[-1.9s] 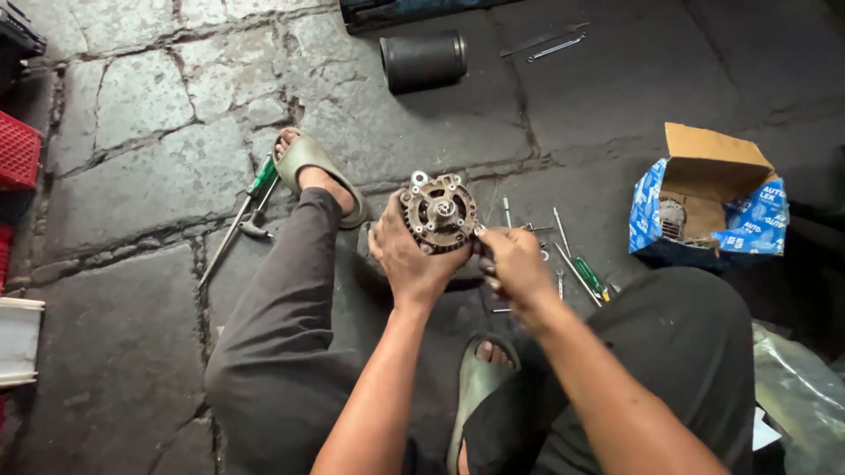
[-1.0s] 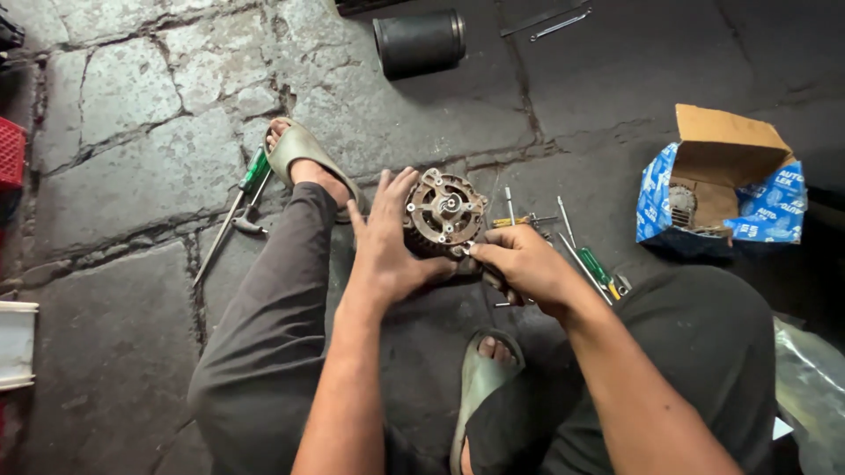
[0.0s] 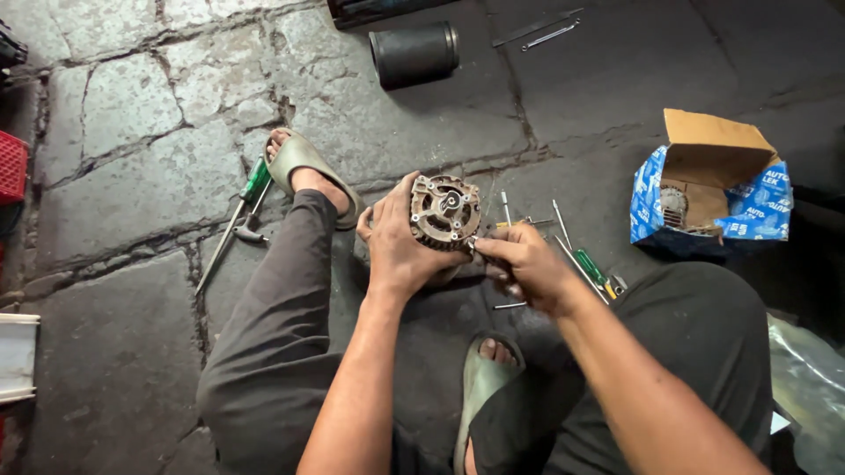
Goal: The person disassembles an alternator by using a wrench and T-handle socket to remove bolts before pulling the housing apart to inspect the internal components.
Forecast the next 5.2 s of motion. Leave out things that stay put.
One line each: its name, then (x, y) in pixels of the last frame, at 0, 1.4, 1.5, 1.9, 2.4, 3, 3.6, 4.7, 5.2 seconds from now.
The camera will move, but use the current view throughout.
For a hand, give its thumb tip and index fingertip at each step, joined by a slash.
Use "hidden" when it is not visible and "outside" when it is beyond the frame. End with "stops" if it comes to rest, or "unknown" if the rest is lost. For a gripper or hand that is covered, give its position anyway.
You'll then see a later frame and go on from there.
metal alternator: (444, 212) (413, 214) (414, 214) (430, 214) (441, 215) (443, 214) (440, 214) stops
steel combination wrench: (491, 260) (538, 241) (535, 242) (530, 245) (490, 270) (488, 272) (448, 276) (453, 276) (509, 244)
left hand: (464, 257)/(411, 177) (405, 219)/(387, 197) (406, 221)/(388, 198) (451, 239)/(401, 197) (466, 249)/(403, 195) (467, 251)/(410, 188) (454, 240)/(401, 199) (457, 238)/(403, 203) (458, 252)/(419, 169)
right hand: (480, 242)/(483, 261) (538, 204)/(526, 226) (532, 203)/(522, 224) (526, 210)/(516, 231) (479, 242)/(471, 265) (466, 248)/(464, 267) (455, 241)/(441, 260) (459, 240)/(446, 261) (516, 210)/(503, 231)

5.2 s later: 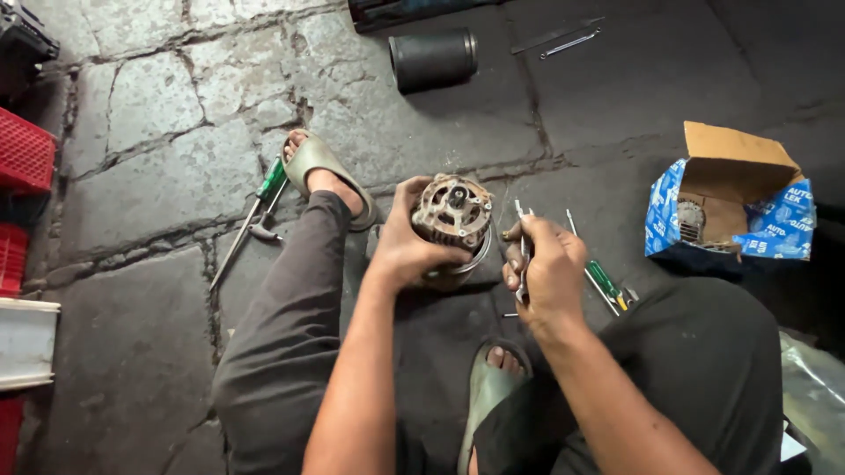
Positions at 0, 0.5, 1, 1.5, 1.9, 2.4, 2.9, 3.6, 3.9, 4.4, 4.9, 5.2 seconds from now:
metal alternator: (453, 214) (444, 219) (443, 221) (442, 229) (434, 231) (438, 227) (442, 226) (442, 225) (440, 227) (439, 224) (436, 223) (443, 225)
steel combination wrench: (523, 251) (508, 265) (489, 284) (547, 235) hidden hidden hidden (542, 7) (474, 17) (417, 26) hidden hidden
T-handle socket wrench: (512, 314) (512, 314) (512, 314) (512, 314) (521, 274) (559, 246) (598, 230) (249, 221) (161, 223) (138, 217) (72, 247) (259, 249)
left hand: (471, 257)/(434, 174) (484, 243)/(402, 208) (467, 248)/(401, 216) (463, 275)/(414, 202) (455, 275)/(408, 202) (458, 274)/(409, 197) (464, 273)/(414, 188) (466, 274)/(416, 188) (467, 273)/(417, 190) (467, 261)/(415, 195) (465, 262)/(416, 193) (473, 266)/(420, 198)
right hand: (530, 217)/(517, 237) (503, 229)/(495, 252) (472, 255)/(470, 279) (539, 233)/(533, 246) (531, 318)/(548, 319) (578, 236)/(580, 271) (733, 231)/(718, 187) (533, 155)/(488, 160) (497, 138)/(418, 107) (396, 112)/(443, 110) (379, 94)/(438, 165) (375, 83)/(471, 128)

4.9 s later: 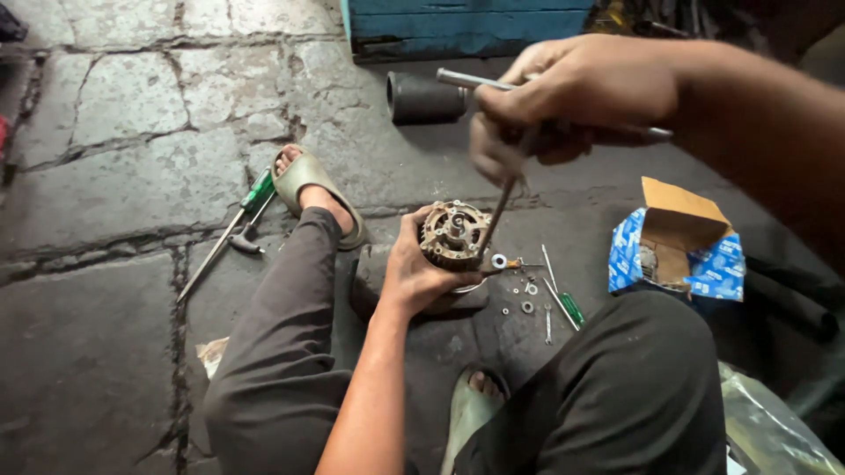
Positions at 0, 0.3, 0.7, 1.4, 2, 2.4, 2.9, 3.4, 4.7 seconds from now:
metal alternator: (456, 237) (461, 240) (470, 237) (471, 236) (473, 231) (479, 236) (471, 236) stops
steel combination wrench: hidden hidden hidden hidden hidden (539, 291) (503, 277) (501, 277) (508, 281)
T-handle socket wrench: (507, 189) (519, 202) (536, 212) (526, 284) (519, 268) (540, 252) stops
left hand: (483, 276)/(435, 208) (488, 281)/(439, 213) (495, 279)/(442, 214) (490, 280)/(445, 197) (487, 272)/(421, 202) (501, 282)/(442, 217) (485, 284)/(451, 193) (490, 275)/(454, 194) (502, 271)/(443, 199)
right hand: (475, 109)/(514, 179) (467, 99)/(549, 149) (505, 81)/(511, 111) (518, 289)/(524, 298) (501, 317)/(504, 318) (536, 284)/(525, 291) (502, 274)/(497, 285) (497, 267)/(496, 288) (500, 265)/(503, 286)

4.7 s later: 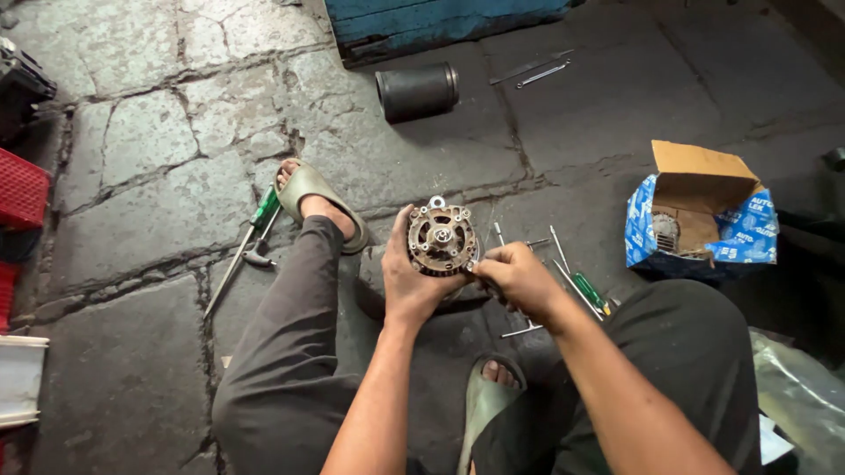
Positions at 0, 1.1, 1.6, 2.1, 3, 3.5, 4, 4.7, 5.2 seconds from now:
metal alternator: (442, 240) (447, 243) (449, 241) (447, 239) (450, 238) (449, 239) (450, 242) (440, 206) (452, 238)
steel combination wrench: (486, 280) (488, 288) (487, 294) (487, 302) (501, 290) (501, 280) (487, 299) (482, 263) (480, 285)
left hand: (475, 271)/(410, 205) (473, 266)/(409, 233) (459, 288)/(426, 203) (460, 282)/(421, 201) (472, 283)/(425, 205) (473, 283)/(423, 206) (470, 275)/(416, 210) (459, 220)/(390, 188) (465, 273)/(419, 206)
right hand: (476, 264)/(481, 285) (481, 283)/(484, 298) (476, 278)/(475, 292) (476, 272)/(474, 292) (483, 267)/(484, 284) (483, 265)/(491, 280) (483, 264)/(478, 283) (477, 240)/(474, 257) (471, 271)/(466, 283)

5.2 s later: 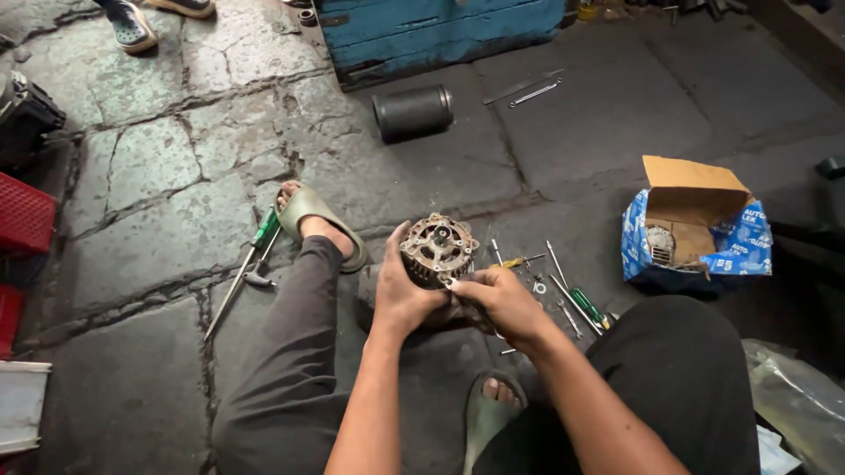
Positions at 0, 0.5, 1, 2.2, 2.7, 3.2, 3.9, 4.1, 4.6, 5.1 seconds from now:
metal alternator: (438, 252) (437, 247) (431, 252) (437, 249) (437, 249) (425, 258) (401, 219) (431, 234) (432, 226) (435, 203)
steel combination wrench: (467, 298) (474, 297) (460, 306) (478, 301) (517, 292) hidden hidden hidden (678, 179) (697, 148)
T-handle socket wrench: (499, 257) (499, 257) (499, 257) (499, 257) (499, 257) (505, 290) (504, 219) (561, 175) (608, 101) (687, 53)
left hand: (452, 286)/(405, 221) (454, 268)/(404, 226) (451, 276)/(395, 240) (456, 291)/(420, 220) (469, 282)/(399, 224) (438, 304)/(384, 242) (441, 259)/(364, 197) (475, 272)/(392, 213) (476, 262)/(400, 198) (431, 178)/(358, 123)
right hand: (458, 284)/(453, 297) (454, 273)/(458, 290) (453, 276)/(448, 295) (461, 276)/(458, 293) (500, 259)/(497, 275) (518, 328)/(529, 323) (522, 214)/(529, 228) (604, 170)/(585, 198) (644, 177)/(657, 162) (643, 87)/(651, 73)

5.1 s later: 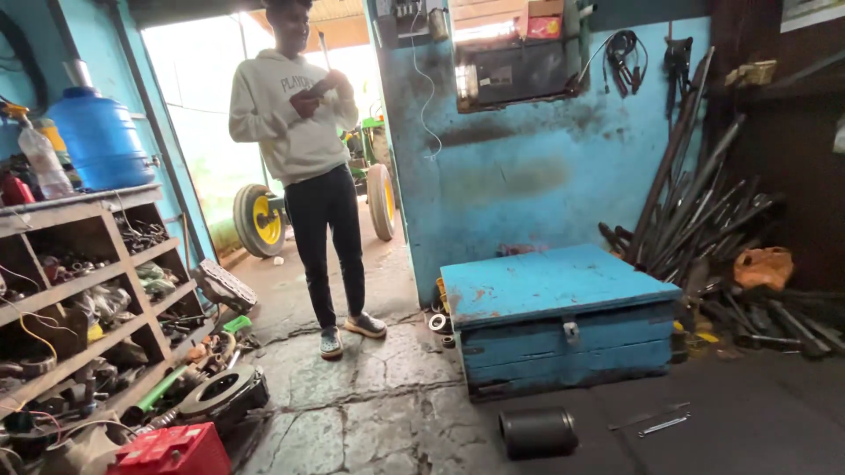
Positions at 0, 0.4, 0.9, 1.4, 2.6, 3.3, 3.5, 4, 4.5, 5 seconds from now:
left hand: outside/(486, 439) outside/(502, 456) outside outside outside outside outside outside outside outside
right hand: (705, 448)/(710, 437) (675, 445)/(677, 435) outside outside outside/(511, 454) outside outside/(591, 456) outside outside outside

